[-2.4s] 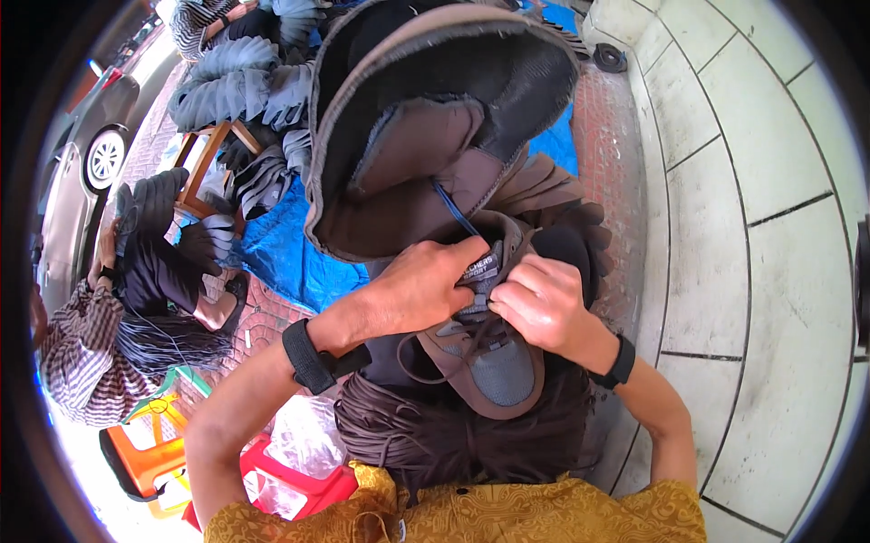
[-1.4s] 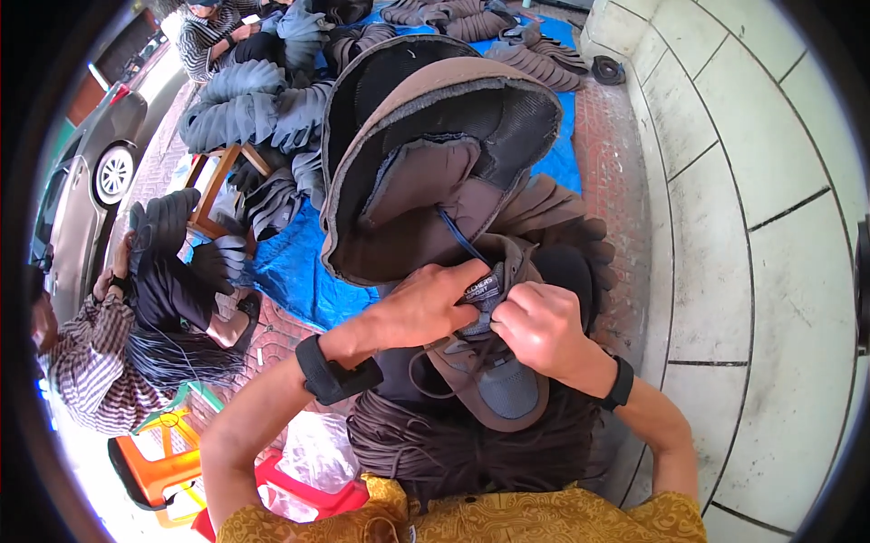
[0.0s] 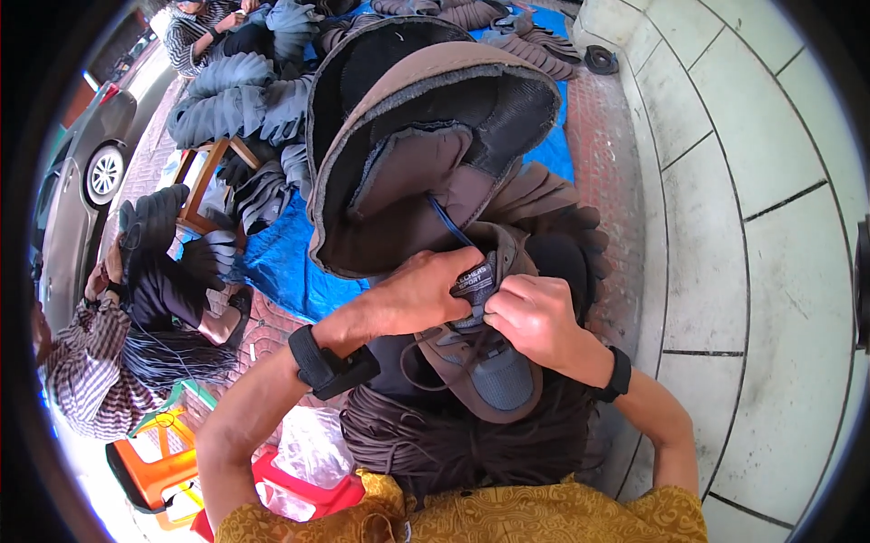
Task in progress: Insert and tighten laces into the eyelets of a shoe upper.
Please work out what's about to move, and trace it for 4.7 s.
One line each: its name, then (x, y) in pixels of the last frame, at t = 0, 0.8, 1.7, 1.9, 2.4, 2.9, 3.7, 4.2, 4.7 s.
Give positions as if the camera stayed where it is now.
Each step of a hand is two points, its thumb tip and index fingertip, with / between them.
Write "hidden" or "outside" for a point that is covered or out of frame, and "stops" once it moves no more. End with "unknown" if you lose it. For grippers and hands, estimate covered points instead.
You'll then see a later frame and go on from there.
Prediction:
brown shoelace: (477, 342) (466, 351) (486, 336) (487, 339) (488, 323) (486, 319) (480, 317) (486, 315) (480, 322)
left hand: (467, 306)/(476, 271) (463, 303)/(479, 273) (462, 310)/(474, 273) (466, 310)/(469, 287) (456, 312)/(456, 296) (401, 304)/(407, 300) (162, 345)/(171, 333) (252, 309)/(241, 290) (412, 332)/(407, 312)
right hand: (491, 315)/(502, 313) (487, 331)/(488, 324) (471, 280)/(476, 277) (473, 299)/(476, 279) (520, 291)/(530, 294) (540, 268)/(550, 272) (658, 187)/(657, 185) (603, 232)/(598, 222) (515, 310)/(527, 307)

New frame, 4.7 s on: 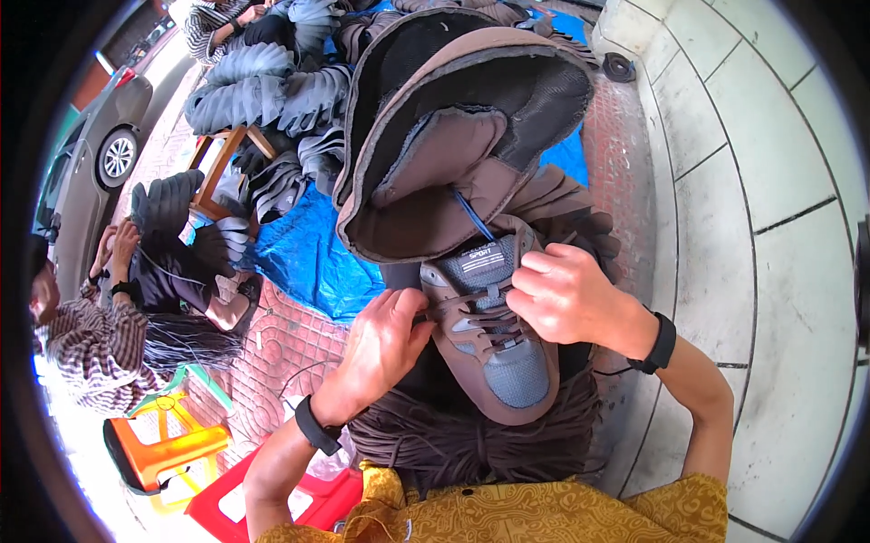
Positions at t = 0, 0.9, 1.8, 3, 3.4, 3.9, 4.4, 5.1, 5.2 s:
left hand: (424, 326)/(420, 305) (461, 325)/(481, 306) (438, 307)/(437, 292) (433, 312)/(429, 314) (420, 298)/(429, 296) (421, 299)/(427, 293) (420, 307)/(424, 296) (383, 336)/(394, 308) (381, 328)/(393, 304)
right hand: (528, 308)/(540, 304) (524, 297)/(530, 289) (553, 250)/(557, 249) (565, 270)/(560, 254) (516, 301)/(518, 292) (526, 305)/(535, 299) (537, 290)/(545, 284) (585, 247)/(589, 238) (576, 265)/(582, 254)

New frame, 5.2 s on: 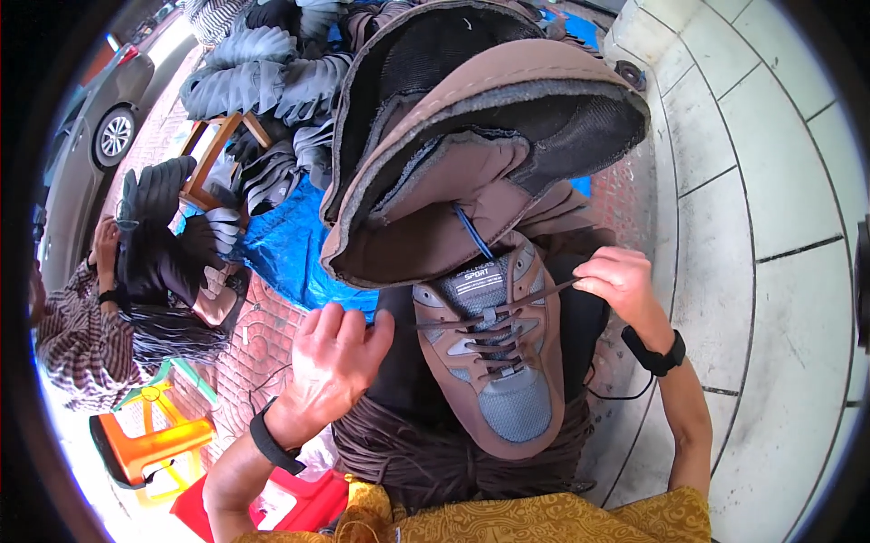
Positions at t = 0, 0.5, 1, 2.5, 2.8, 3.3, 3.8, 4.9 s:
brown and grey shoe upper: (495, 350) (491, 356) (494, 350) (495, 348) (492, 360) (495, 365) (495, 368) (470, 349)
brown shoelace: (495, 334) (489, 337) (490, 328) (493, 328) (491, 340) (493, 348) (494, 355) (444, 332)
left hand: (370, 347)/(384, 323) (338, 317)/(360, 299) (305, 316)/(313, 301) (339, 286)/(351, 272) (383, 314)/(391, 303) (437, 324)/(428, 310) (439, 339)/(444, 317) (409, 300)/(405, 302)
right hand: (577, 288)/(585, 277) (607, 254)/(596, 236) (649, 220)/(642, 235) (589, 260)/(578, 253) (483, 318)/(474, 311) (489, 335)/(477, 323) (477, 350)/(471, 339) (506, 296)/(504, 284)

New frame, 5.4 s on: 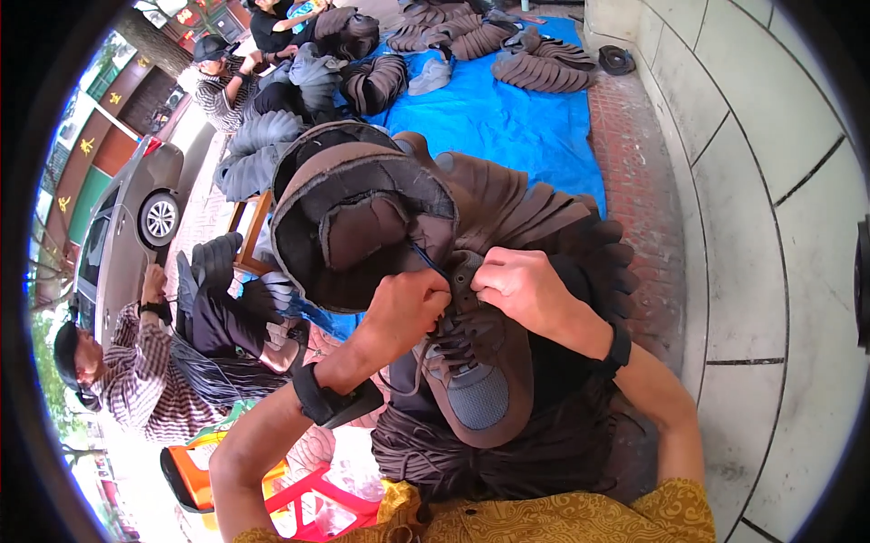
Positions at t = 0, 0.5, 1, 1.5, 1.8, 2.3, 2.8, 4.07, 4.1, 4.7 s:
brown and grey shoe upper: (473, 356) (479, 363) (483, 361) (468, 362) (466, 364) (469, 353) (479, 327) (469, 362) stops
brown shoelace: (451, 345) (462, 350) (464, 350) (448, 345) (449, 348) (438, 339) (419, 303) (463, 344) (465, 344) (457, 343)
left hand: (445, 296)/(443, 298) (460, 301)/(469, 299) (462, 303)/(462, 306) (406, 303)/(408, 290) (424, 312)/(424, 292) (512, 417)/(524, 384) (506, 416)/(517, 390) (445, 317)/(455, 259) (455, 325)/(465, 268) (447, 310)/(466, 317)
right hand: (482, 293)/(486, 289) (481, 311)/(487, 306) (491, 302)/(480, 280) (422, 332)/(415, 317) (422, 329)/(428, 328) (427, 317)/(448, 318) outside/(408, 10) (504, 363)/(509, 350) (496, 373)/(500, 358) (473, 317)/(446, 283)

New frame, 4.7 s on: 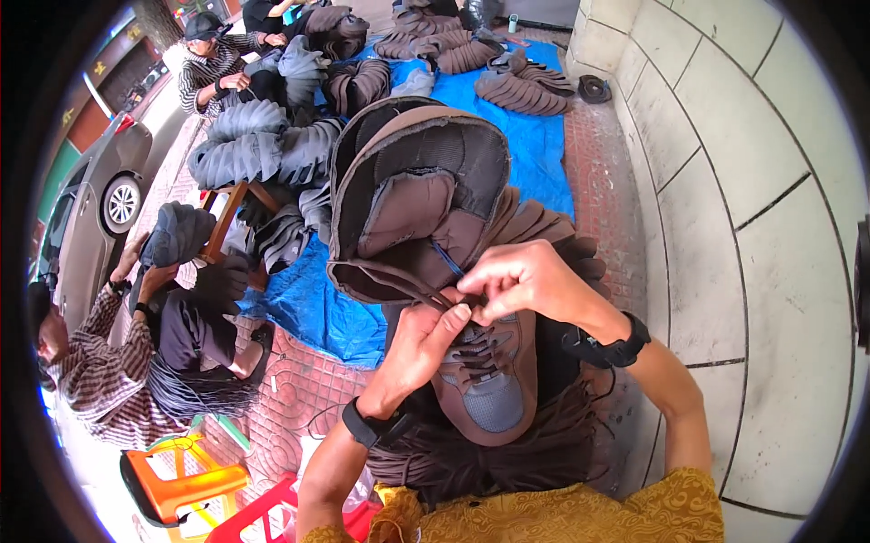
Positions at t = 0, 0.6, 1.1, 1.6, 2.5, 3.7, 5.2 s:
brown and grey shoe upper: (487, 360) (485, 365) (480, 361) (482, 366) (491, 350) (502, 314) (509, 351)
brown shoelace: (473, 339) (476, 343) (472, 335) (474, 352) (486, 318) (489, 287) (501, 334)
bunch of brown shoe uppers: (416, 201) (416, 201) (416, 201) (416, 201) (416, 201) (416, 201) (491, 221)
left hand: (466, 307)/(478, 315) (469, 324)/(473, 309) (450, 299)/(458, 310) (432, 272)/(454, 295) (448, 288)/(435, 258) (397, 312)/(387, 308) (422, 267)/(430, 257)
right hand: (491, 314)/(465, 281) (482, 298)/(479, 296) (477, 299)/(465, 288) (454, 304)/(454, 295) (507, 234)/(509, 205) (511, 255)/(493, 244) (527, 271)/(519, 254)

